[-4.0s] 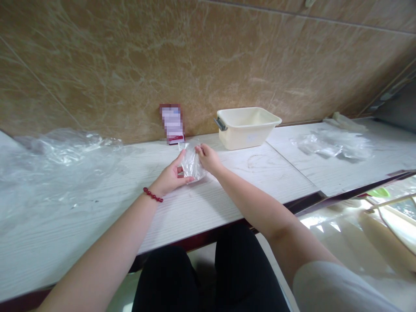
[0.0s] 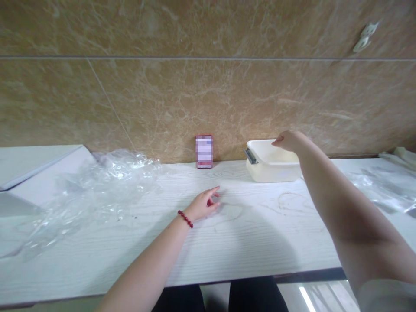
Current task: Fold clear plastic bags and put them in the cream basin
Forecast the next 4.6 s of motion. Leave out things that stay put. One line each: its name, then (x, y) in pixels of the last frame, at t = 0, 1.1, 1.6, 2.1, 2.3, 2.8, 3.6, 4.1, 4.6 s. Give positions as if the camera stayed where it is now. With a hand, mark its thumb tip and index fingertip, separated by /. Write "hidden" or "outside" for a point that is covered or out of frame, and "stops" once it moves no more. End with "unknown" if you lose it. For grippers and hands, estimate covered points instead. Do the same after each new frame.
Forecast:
clear plastic bag: hidden hidden hidden (96, 194) (90, 192) (76, 189) (53, 191) (109, 188) (171, 200)
left hand: (218, 205)/(220, 188) (136, 189)/(132, 179) (118, 192)/(118, 192) (107, 180)/(105, 180) (99, 172)/(94, 172) (52, 149)/(52, 148) (51, 138)/(48, 133) (99, 133)/(98, 132) (135, 164)/(152, 153)
right hand: (272, 145)/(279, 146) (218, 188)/(217, 189) (218, 188)/(217, 189) (219, 188)/(217, 189) (219, 188)/(217, 189) (219, 188)/(218, 189) (217, 190)/(216, 191) (179, 230)/(177, 214) (176, 213)/(185, 196)

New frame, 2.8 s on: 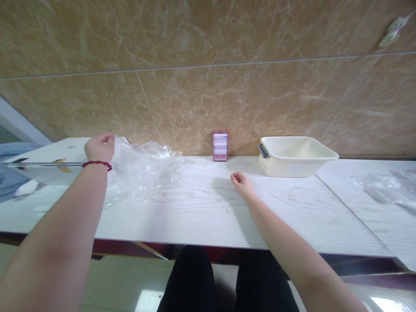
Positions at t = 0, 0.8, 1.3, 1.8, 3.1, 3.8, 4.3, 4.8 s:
clear plastic bag: (125, 168) (116, 166) (157, 163) (199, 179) (218, 172) (224, 197) (226, 201) (225, 196)
left hand: (113, 138)/(112, 137) (117, 129)/(114, 126) (154, 124)/(155, 124) (177, 145)/(189, 138) (214, 136)/(215, 135) (212, 194)/(218, 188) (215, 219)/(222, 216) (220, 195)/(223, 190)
right hand: (232, 177)/(231, 178) (230, 178)/(229, 180) (201, 199)/(200, 188) (199, 187)/(205, 177) (236, 144)/(235, 142) (236, 196)/(231, 189) (236, 218)/(231, 214) (232, 197)/(225, 192)

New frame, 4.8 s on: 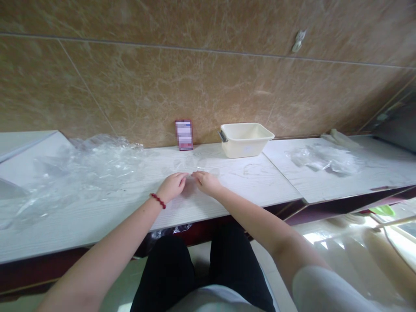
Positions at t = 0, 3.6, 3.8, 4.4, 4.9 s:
clear plastic bag: (188, 179) (190, 180) (190, 180) (196, 178) (199, 177)
right hand: (196, 180)/(191, 176) (204, 181)/(202, 180) (203, 180)/(201, 180) (205, 179)/(202, 175) (210, 181)/(207, 175)

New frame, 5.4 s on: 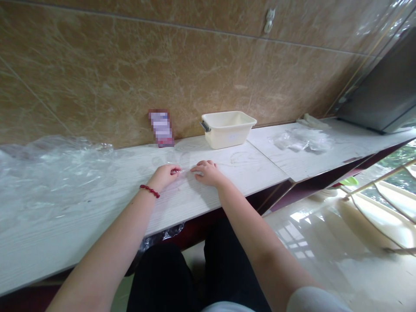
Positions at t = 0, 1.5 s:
clear plastic bag: (183, 171) (174, 165)
left hand: (180, 173)/(182, 170) (153, 160)/(152, 156)
right hand: (195, 176)/(191, 171) (191, 151)/(189, 147)

